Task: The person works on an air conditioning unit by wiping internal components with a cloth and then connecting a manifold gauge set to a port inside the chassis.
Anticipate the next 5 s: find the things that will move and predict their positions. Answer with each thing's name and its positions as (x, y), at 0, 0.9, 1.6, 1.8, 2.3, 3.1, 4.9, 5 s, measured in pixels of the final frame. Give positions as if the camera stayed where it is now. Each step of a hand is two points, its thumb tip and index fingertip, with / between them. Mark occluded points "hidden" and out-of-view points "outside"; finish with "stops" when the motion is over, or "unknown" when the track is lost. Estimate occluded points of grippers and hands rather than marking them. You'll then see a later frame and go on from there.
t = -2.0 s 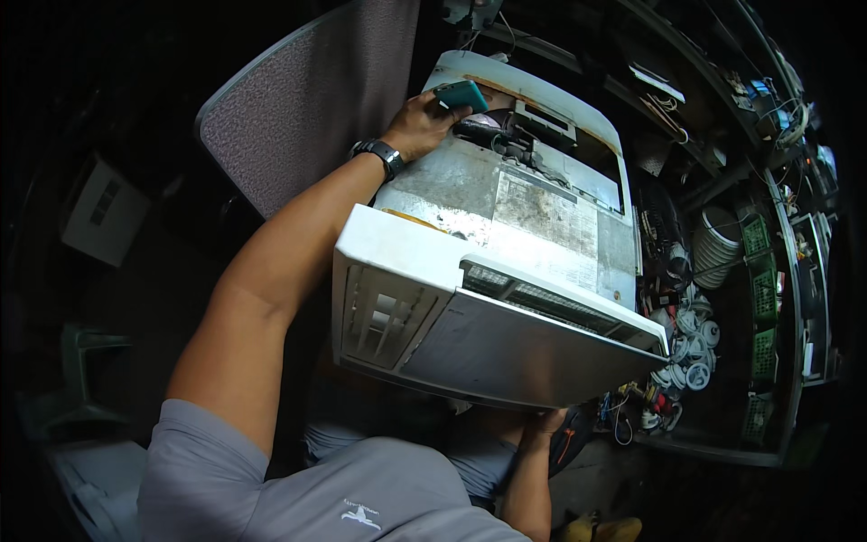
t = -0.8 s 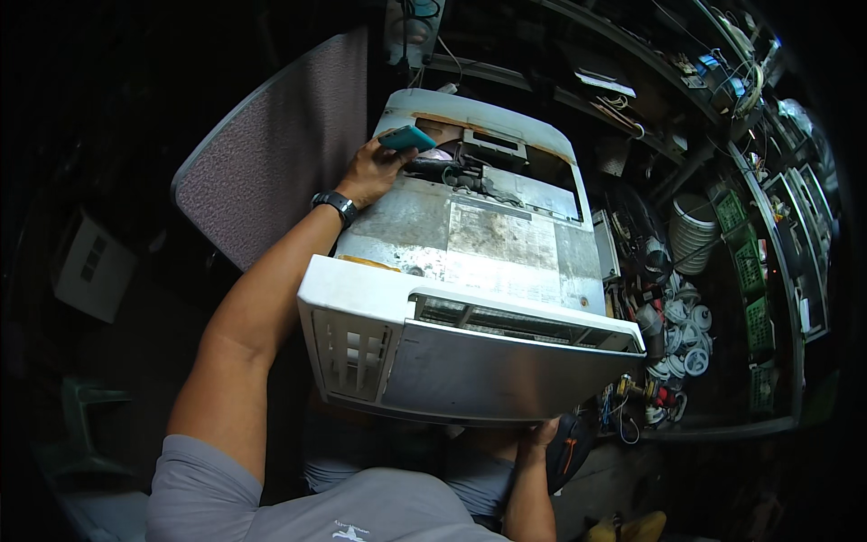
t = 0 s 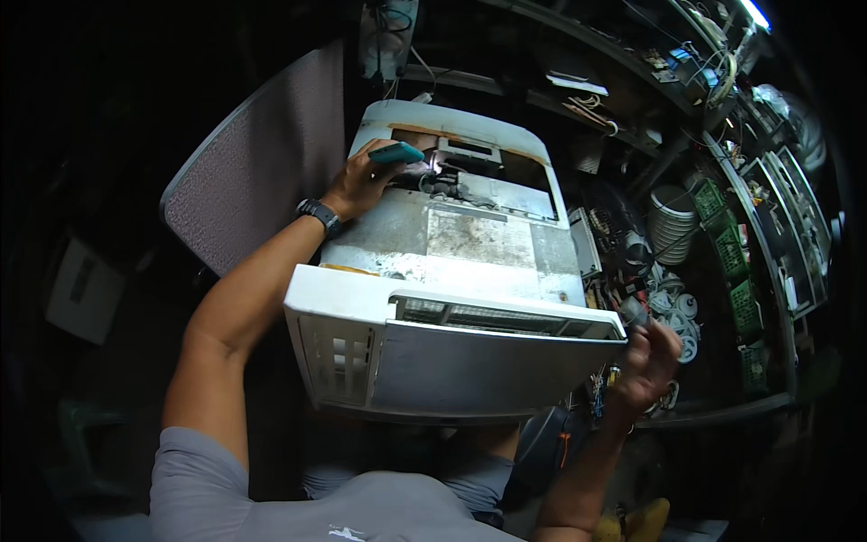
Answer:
teal smartphone: (396, 154) (550, 233) (527, 236) (519, 225) (575, 159) (519, 163) (553, 164) (553, 164)
left hand: (402, 166)/(404, 149) (404, 164)/(401, 158) (396, 165)/(388, 166) stops
right hand: (638, 338)/(653, 322) (567, 252)/(581, 234) (538, 258)/(551, 236) (533, 252)/(545, 230) (592, 174)/(594, 154) (536, 170)/(542, 155) (563, 168)/(575, 165) (564, 168)/(575, 164)

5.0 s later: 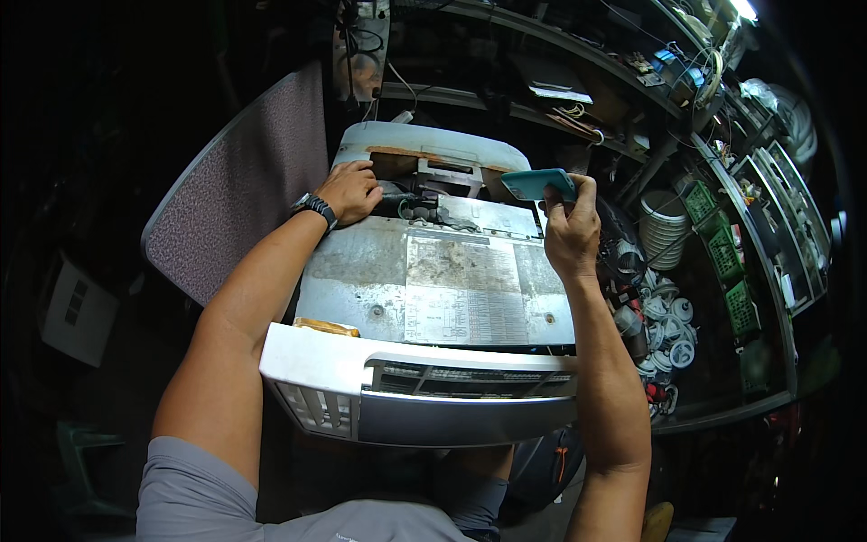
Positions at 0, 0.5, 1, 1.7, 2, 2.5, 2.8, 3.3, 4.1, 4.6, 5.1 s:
teal smartphone: (539, 184) (537, 183) (531, 184) (521, 175) (522, 175) (523, 176) (522, 175) (523, 173) (524, 175) (529, 182) (529, 185)
left hand: (379, 191)/(374, 189) (379, 191)/(374, 191) (364, 184)/(359, 185) (360, 180)/(356, 180) (361, 180)/(356, 180) (361, 181)/(355, 180) (360, 181)/(355, 182) (360, 180)/(355, 181) (362, 181)/(357, 181) (365, 183)/(359, 185) (374, 190)/(369, 188)
right hand: (550, 188)/(563, 183) (554, 194)/(563, 181) (536, 196)/(551, 182) (528, 187)/(545, 174) (528, 187)/(544, 174) (529, 187)/(546, 176) (526, 187)/(543, 174) (529, 187)/(546, 174) (530, 187)/(546, 175) (532, 193)/(547, 177) (542, 194)/(554, 182)

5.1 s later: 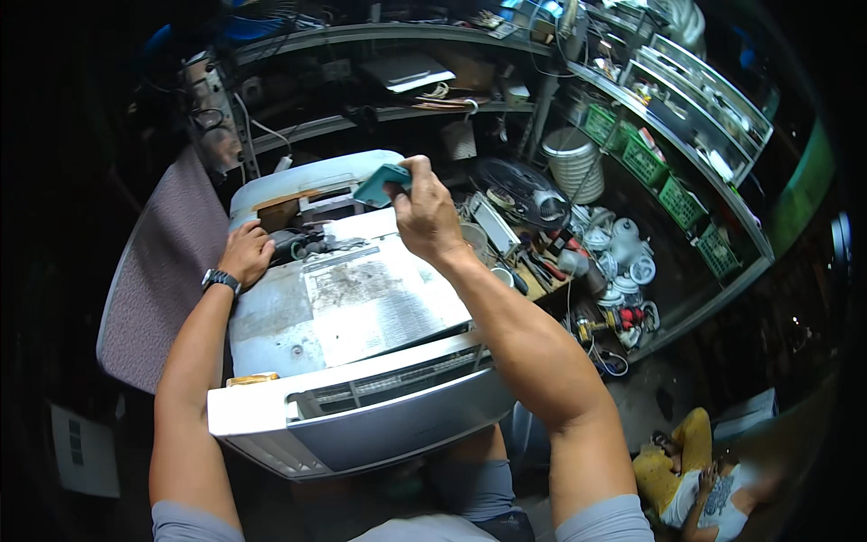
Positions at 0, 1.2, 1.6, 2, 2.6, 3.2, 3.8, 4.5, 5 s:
teal smartphone: (383, 184) (375, 189) (372, 188) (371, 189) (368, 192) (364, 195) stops
right hand: (399, 187)/(405, 171) (388, 193)/(389, 176) (386, 198)/(386, 177) (381, 194)/(382, 177) (379, 198)/(376, 180) (375, 197)/(373, 180) (369, 199)/(368, 180) stops

